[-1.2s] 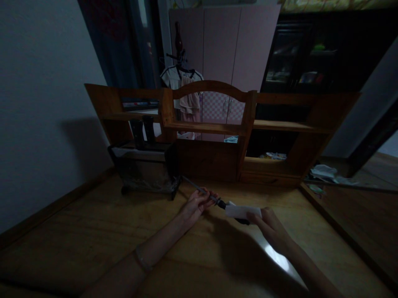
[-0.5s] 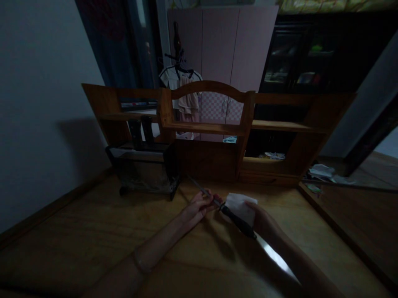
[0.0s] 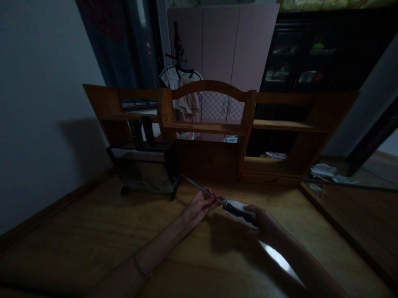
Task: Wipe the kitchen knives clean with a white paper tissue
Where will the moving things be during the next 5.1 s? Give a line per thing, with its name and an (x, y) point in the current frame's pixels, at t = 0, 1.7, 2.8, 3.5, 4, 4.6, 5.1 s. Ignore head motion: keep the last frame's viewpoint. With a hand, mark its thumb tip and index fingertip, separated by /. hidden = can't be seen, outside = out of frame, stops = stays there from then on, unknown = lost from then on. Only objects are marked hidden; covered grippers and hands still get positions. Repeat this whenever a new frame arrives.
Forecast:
white paper tissue: hidden (247, 212) (243, 220) (257, 224) (242, 215) (249, 214) (255, 212)

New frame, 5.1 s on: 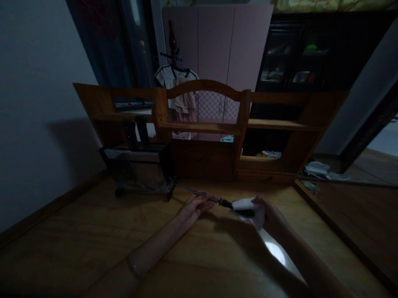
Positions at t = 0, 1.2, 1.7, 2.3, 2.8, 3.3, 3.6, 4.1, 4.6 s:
white paper tissue: (250, 210) (244, 205) (254, 191) (243, 206) (246, 194) (242, 211) (248, 211) (251, 209) (253, 208)
right hand: (253, 200)/(248, 204) (249, 200)/(243, 201) (256, 193)/(250, 194) (251, 198)/(247, 199) (253, 192)/(243, 193) (247, 199)/(241, 202) (252, 199)/(248, 202) (256, 197)/(256, 201) (257, 196)/(256, 200)

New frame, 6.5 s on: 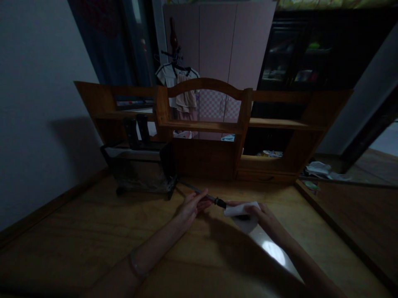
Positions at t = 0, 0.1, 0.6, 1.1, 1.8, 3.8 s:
white paper tissue: (243, 214) (245, 213) (251, 215) (268, 200) (241, 213) (241, 214)
right hand: (248, 205)/(235, 203) (249, 205)/(236, 202) (255, 213)/(244, 212) (274, 195)/(268, 200) (246, 202)/(241, 206) (246, 202)/(236, 207)

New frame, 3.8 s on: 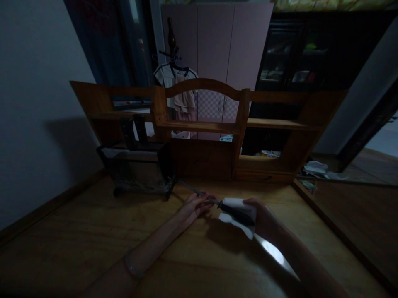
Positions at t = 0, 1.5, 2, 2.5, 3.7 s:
black-handled sharpening steel: (220, 205) (219, 199) (215, 196) (219, 202) (227, 200)
white paper tissue: (239, 214) hidden (258, 201) (237, 224) (247, 218)
left hand: (208, 195)/(208, 195) (206, 193)/(206, 194) (203, 192)/(204, 193) (207, 194)/(206, 195) (214, 190)/(215, 194)

